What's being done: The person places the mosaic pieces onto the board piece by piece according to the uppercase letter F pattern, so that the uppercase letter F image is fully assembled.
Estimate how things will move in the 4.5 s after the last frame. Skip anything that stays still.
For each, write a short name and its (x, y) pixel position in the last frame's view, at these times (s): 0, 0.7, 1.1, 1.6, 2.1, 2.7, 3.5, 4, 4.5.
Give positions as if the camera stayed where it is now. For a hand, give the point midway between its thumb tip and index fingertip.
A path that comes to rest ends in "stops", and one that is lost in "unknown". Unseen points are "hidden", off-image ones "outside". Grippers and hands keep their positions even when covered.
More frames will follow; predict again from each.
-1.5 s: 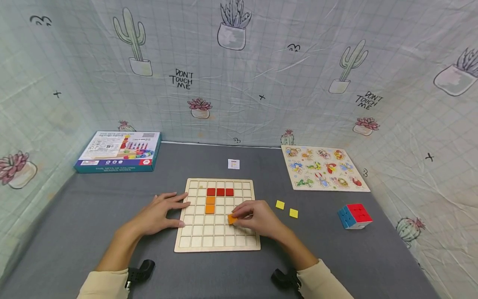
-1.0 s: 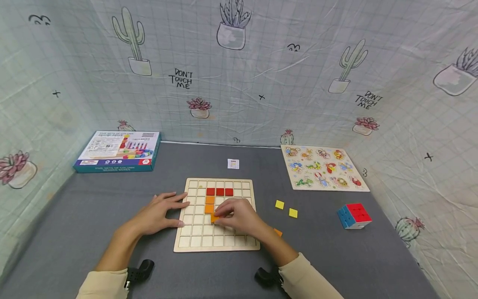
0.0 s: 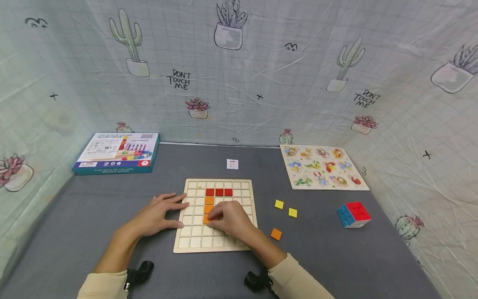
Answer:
orange square tile: (276, 234) (276, 234) (276, 234) (276, 234) (276, 234) (276, 235) (273, 234) (253, 220) (230, 225)
right hand: (205, 223) (207, 224) (225, 224) (259, 230) (271, 236) (272, 237) (268, 236) (252, 223) (229, 228)

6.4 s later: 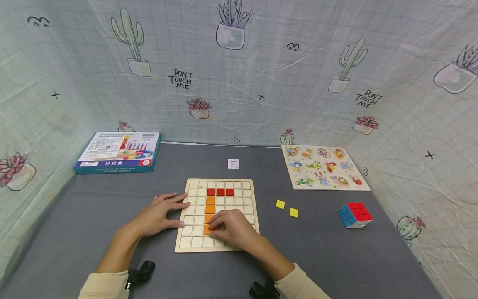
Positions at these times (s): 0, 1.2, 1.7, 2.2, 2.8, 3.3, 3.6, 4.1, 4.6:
yellow square tile: (280, 203) (280, 203) (280, 203) (280, 205) (280, 205) (274, 201) (266, 197) (246, 206) (226, 210)
right hand: (206, 233) (252, 212) (273, 209) (279, 209) (278, 207) (273, 203) (265, 200) (244, 207) (224, 211)

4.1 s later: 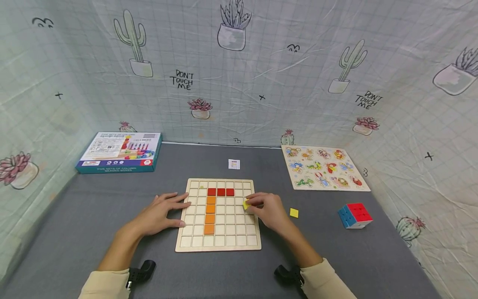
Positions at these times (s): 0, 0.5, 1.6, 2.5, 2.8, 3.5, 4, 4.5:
yellow square tile: (246, 205) (227, 209) (219, 209) stops
right hand: (245, 207) (224, 210) (217, 211) (218, 212) (218, 213) (249, 206) (282, 209) (292, 217)

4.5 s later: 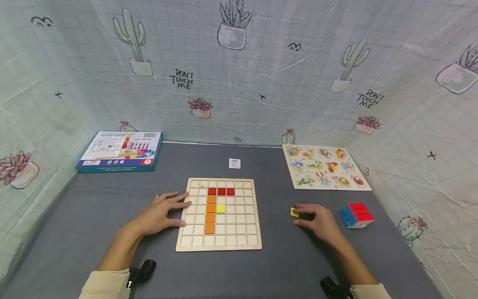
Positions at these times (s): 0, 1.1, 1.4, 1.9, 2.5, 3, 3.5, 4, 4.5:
yellow square tile: (294, 213) (281, 214) (269, 209) (247, 207) (232, 209) stops
right hand: (293, 217) (280, 216) (268, 212) (245, 208) (230, 210) stops

